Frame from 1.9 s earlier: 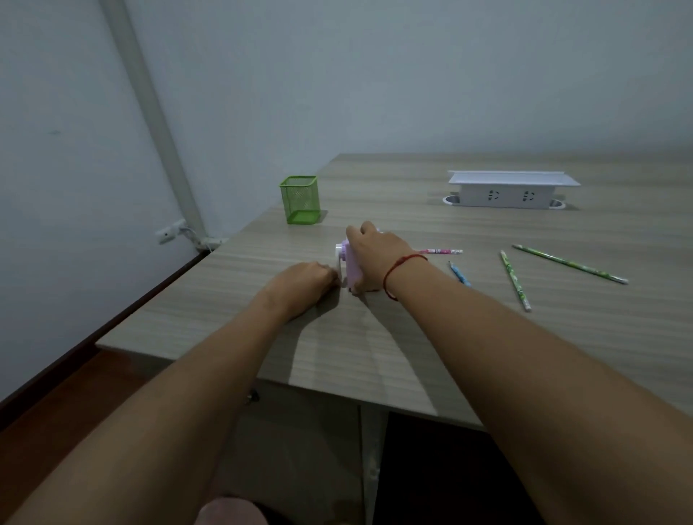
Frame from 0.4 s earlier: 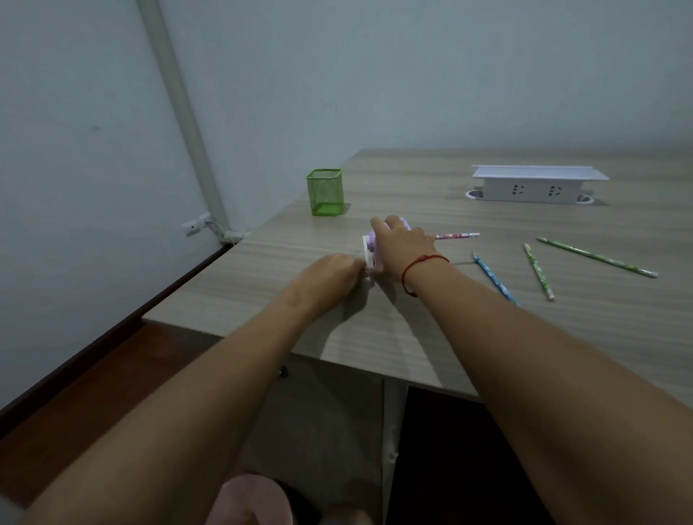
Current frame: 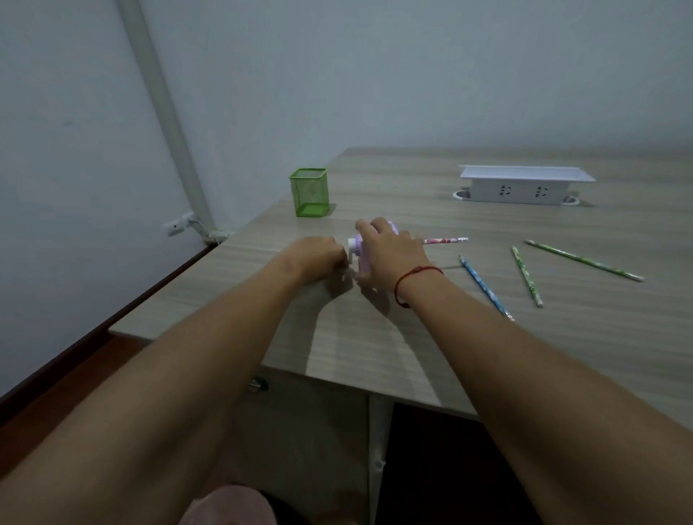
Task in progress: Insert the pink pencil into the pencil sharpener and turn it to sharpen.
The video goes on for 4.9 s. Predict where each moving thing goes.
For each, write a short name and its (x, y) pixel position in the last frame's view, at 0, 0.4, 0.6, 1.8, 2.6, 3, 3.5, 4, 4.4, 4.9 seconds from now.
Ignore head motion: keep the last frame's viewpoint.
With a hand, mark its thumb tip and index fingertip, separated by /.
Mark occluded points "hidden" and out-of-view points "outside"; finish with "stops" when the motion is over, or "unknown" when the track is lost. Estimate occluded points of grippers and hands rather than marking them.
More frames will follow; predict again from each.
lilac crank pencil sharpener: (365, 251) (363, 241) (363, 249) (363, 248) (364, 245) (363, 257) (379, 273) (386, 275) (400, 273) (405, 274)
pink patterned pencil: (439, 240) (439, 240) (439, 240) (439, 240) (439, 240) (439, 240) (478, 267) (415, 268) (489, 259) (489, 258)
left hand: (343, 262)/(342, 262) (345, 222)/(339, 228) (349, 269)/(346, 268) (344, 271)/(345, 273) (347, 272)/(345, 275) (347, 273)/(342, 277) (342, 296)/(344, 299) (372, 239)/(377, 253) (384, 238)/(390, 248) (386, 238)/(395, 247)
right hand: (353, 272)/(357, 231) (365, 267)/(365, 230) (363, 264)/(364, 232) (359, 265)/(362, 226) (361, 257)/(365, 227) (356, 275)/(366, 234) (420, 260)/(407, 248) (437, 251)/(426, 251) (506, 265)/(505, 255) (492, 265)/(499, 262)

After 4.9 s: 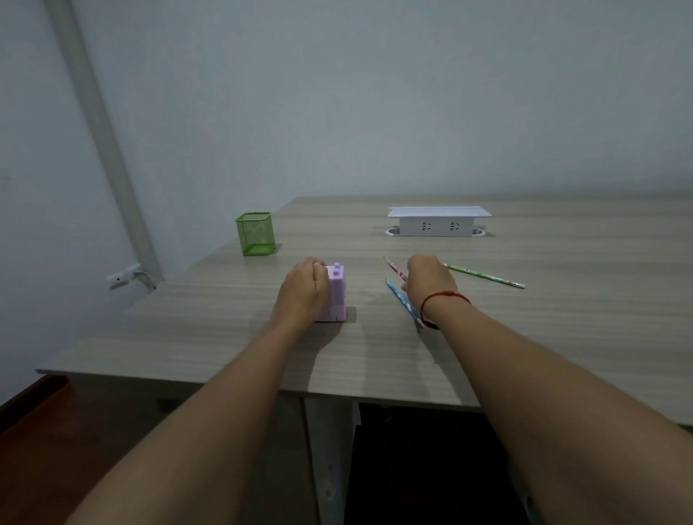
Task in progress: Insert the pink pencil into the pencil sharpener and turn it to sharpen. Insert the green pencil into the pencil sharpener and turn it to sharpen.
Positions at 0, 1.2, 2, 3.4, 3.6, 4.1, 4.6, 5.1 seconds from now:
lilac crank pencil sharpener: (335, 293) (334, 292) (335, 292) (312, 289) stops
pink patterned pencil: (402, 275) hidden hidden (412, 298) stops
green patterned pencil: hidden (383, 278) (357, 281) (386, 274) stops
left hand: (315, 262)/(325, 271) (317, 263)/(327, 275) (319, 262)/(323, 272) (296, 315)/(296, 312) (284, 292)/(288, 291) (293, 268)/(287, 277) (293, 312)/(298, 312) (292, 278)/(287, 287)
right hand: (405, 281)/(411, 278) (402, 274)/(387, 271) (368, 279)/(357, 281) (302, 308)/(311, 268) (304, 306)/(312, 268) (305, 297)/(315, 266) (304, 297)/(314, 267) (305, 304)/(312, 267)

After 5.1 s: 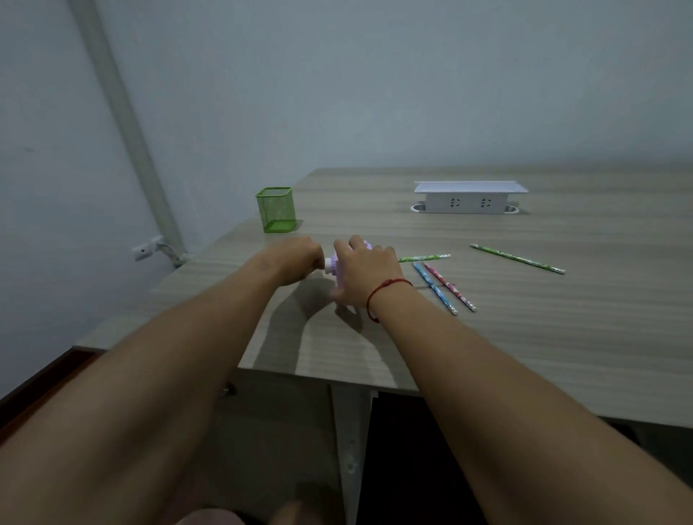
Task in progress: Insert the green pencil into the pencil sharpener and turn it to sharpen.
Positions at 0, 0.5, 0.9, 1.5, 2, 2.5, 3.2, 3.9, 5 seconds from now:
left hand: (317, 260)/(311, 269) (324, 280)/(323, 279) (321, 282)/(319, 282) (327, 232)/(314, 239) (327, 293)/(329, 292) (324, 249)/(315, 258) (326, 253)/(315, 262) (323, 253)/(319, 258) (328, 285)/(328, 291)
right hand: (331, 288)/(338, 249) (334, 285)/(341, 248) (329, 283)/(338, 246) (337, 274)/(343, 240) (336, 281)/(343, 243) (340, 278)/(341, 243) (339, 279)/(345, 243) (339, 277)/(344, 241) (339, 270)/(346, 241)

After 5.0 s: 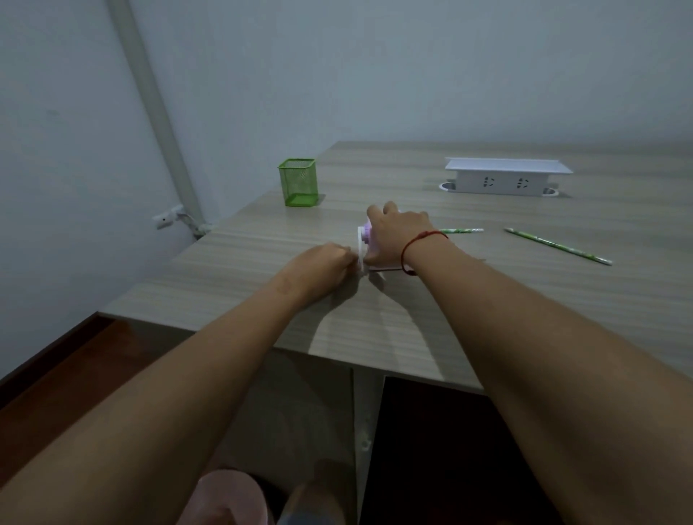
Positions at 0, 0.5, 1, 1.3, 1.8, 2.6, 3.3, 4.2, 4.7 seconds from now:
lilac crank pencil sharpener: (369, 237) (373, 238) (373, 239) (374, 238) (375, 241) (372, 239) (379, 261) (390, 261) (389, 260)
green patterned pencil: (452, 231) (452, 231) (452, 231) (452, 231) (452, 231) (452, 231) (452, 231) (406, 248) (438, 248)
left hand: (353, 264)/(352, 270) (362, 205)/(351, 214) (355, 261)/(358, 261) (357, 256)/(353, 259) (361, 208)/(345, 220) (358, 260)/(355, 267) (353, 267)/(352, 280) (390, 221)/(376, 237) (387, 222)/(378, 236)
right hand: (366, 249)/(374, 219) (371, 249)/(379, 214) (367, 256)/(378, 218) (362, 257)/(376, 218) (369, 257)/(378, 215) (366, 259)/(376, 219) (368, 279)/(372, 225) (424, 242)/(412, 238) (438, 226)/(425, 226)

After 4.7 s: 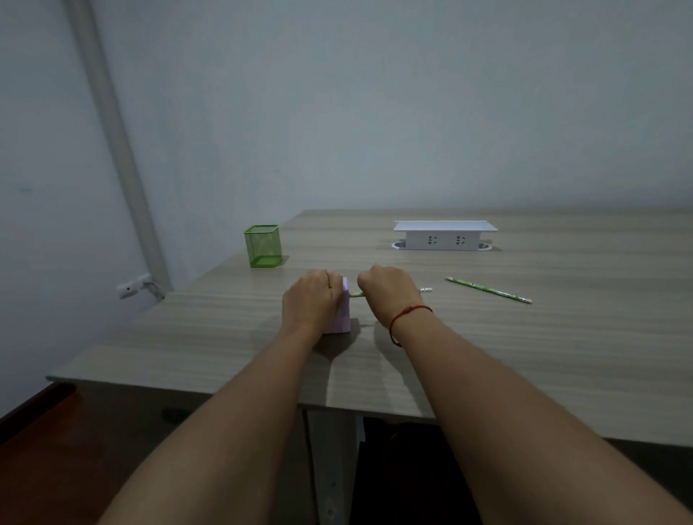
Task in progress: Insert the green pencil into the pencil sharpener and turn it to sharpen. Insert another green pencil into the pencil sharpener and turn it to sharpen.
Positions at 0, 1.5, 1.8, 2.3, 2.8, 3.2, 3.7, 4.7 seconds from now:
lilac crank pencil sharpener: (340, 307) (353, 303) (356, 298) (359, 296) (355, 303) (350, 312) stops
green patterned pencil: (379, 293) (428, 307) (450, 318) stops
green patterned pencil: (488, 290) (488, 290) (488, 289) (471, 295) (418, 287) (413, 289) (404, 297) (390, 301)
left hand: (335, 273)/(330, 287) (340, 267)/(338, 284) (341, 266)/(341, 282) (346, 264)/(345, 278) (348, 270)/(345, 289) (344, 277)/(340, 299) (343, 278)/(339, 301) (339, 276)/(344, 294)
right hand: (377, 275)/(368, 275) (437, 290)/(443, 288) (468, 291)/(476, 278) (473, 286)/(472, 279) (418, 285)/(411, 280) (423, 288)/(412, 284) (414, 291)/(406, 289) (395, 296)/(389, 299)

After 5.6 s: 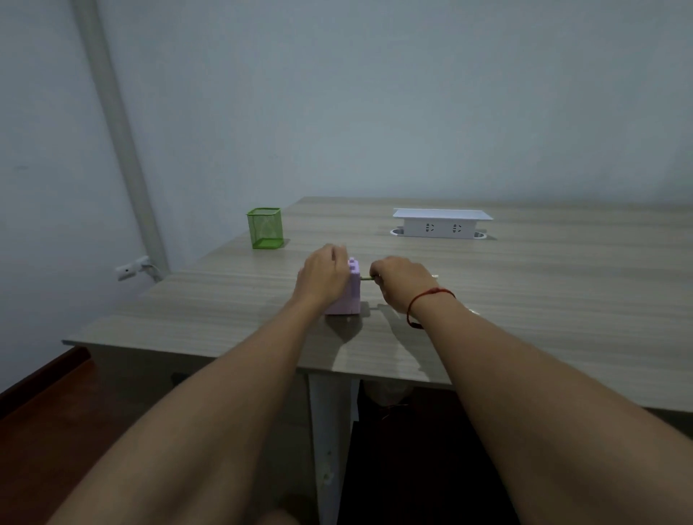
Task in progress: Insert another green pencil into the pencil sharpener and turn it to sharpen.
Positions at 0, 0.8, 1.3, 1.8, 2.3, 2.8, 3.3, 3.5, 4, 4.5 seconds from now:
lilac crank pencil sharpener: (349, 289) (329, 287) (326, 283) (326, 283) (328, 284) stops
green patterned pencil: (374, 278) (401, 272) stops
left hand: (337, 247)/(341, 264) (310, 297)/(310, 302) (306, 289)/(305, 290) (306, 253)/(301, 262) (303, 255)/(298, 265) (305, 268)/(307, 274) (315, 307)/(315, 313) (310, 294)/(311, 295) (312, 260)/(311, 269) (315, 298)/(314, 305)
right hand: (385, 275)/(375, 276) (322, 307)/(330, 266) (316, 302)/(328, 268) (320, 292)/(328, 266) (328, 294)/(330, 265) (327, 308)/(332, 265) (323, 300)/(329, 264) (319, 292)/(327, 264) (324, 294)/(335, 257) (322, 291)/(333, 257)

